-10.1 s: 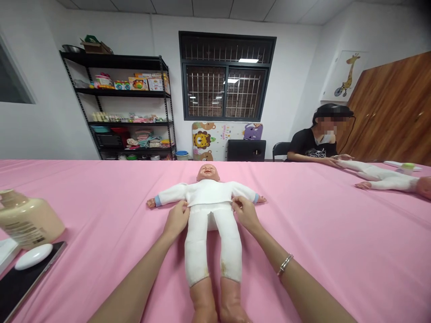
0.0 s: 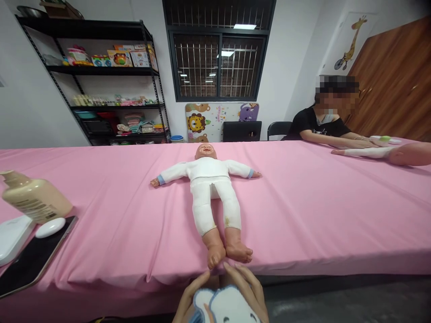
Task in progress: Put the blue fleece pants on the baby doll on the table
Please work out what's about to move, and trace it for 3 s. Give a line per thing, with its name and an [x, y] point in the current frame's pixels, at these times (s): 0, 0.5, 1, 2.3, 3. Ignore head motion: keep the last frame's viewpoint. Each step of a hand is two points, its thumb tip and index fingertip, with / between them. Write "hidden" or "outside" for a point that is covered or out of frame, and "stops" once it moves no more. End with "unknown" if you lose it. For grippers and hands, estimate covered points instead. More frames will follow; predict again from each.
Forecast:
blue fleece pants: hidden [214, 307] [207, 274] [202, 196] [207, 197]

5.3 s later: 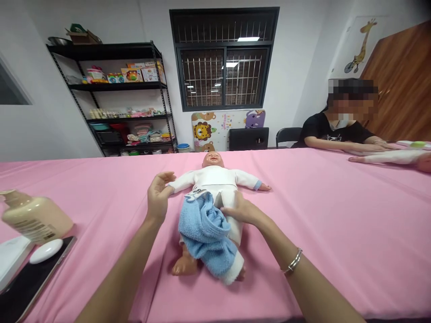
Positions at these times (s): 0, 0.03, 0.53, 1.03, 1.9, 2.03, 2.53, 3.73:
blue fleece pants: [206, 233] [206, 233] [218, 229] [219, 240] [221, 229] [221, 226] [228, 224] [219, 215]
left hand: [176, 191]/[176, 176] [178, 192]/[180, 177] [203, 223]/[214, 224] [210, 222]/[217, 222] [225, 190]/[225, 188] [225, 185]/[224, 183] [233, 220]/[232, 195] [203, 204]/[203, 195]

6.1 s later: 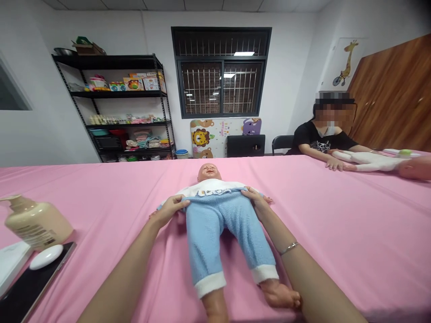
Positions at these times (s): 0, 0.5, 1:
left hand: [191, 203]/[188, 206] [187, 196]/[180, 201] [188, 197]/[190, 194]

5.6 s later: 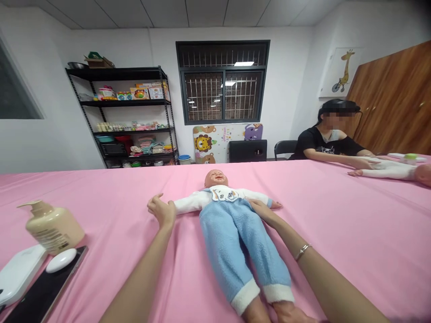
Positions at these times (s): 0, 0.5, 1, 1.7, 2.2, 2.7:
baby doll in white clothes: [225, 212] [217, 212] stops
blue fleece pants: [236, 235] [221, 236] stops
left hand: [169, 203]/[165, 195] [196, 202]/[198, 200] [192, 195]/[195, 202] [201, 207]/[197, 201] [195, 212]/[195, 213] [197, 206]/[198, 204]
right hand: [244, 200]/[241, 207] [237, 216]/[239, 221] [240, 208]/[239, 208] [245, 205]/[245, 196] [243, 204]/[246, 201] [242, 202]/[242, 196]

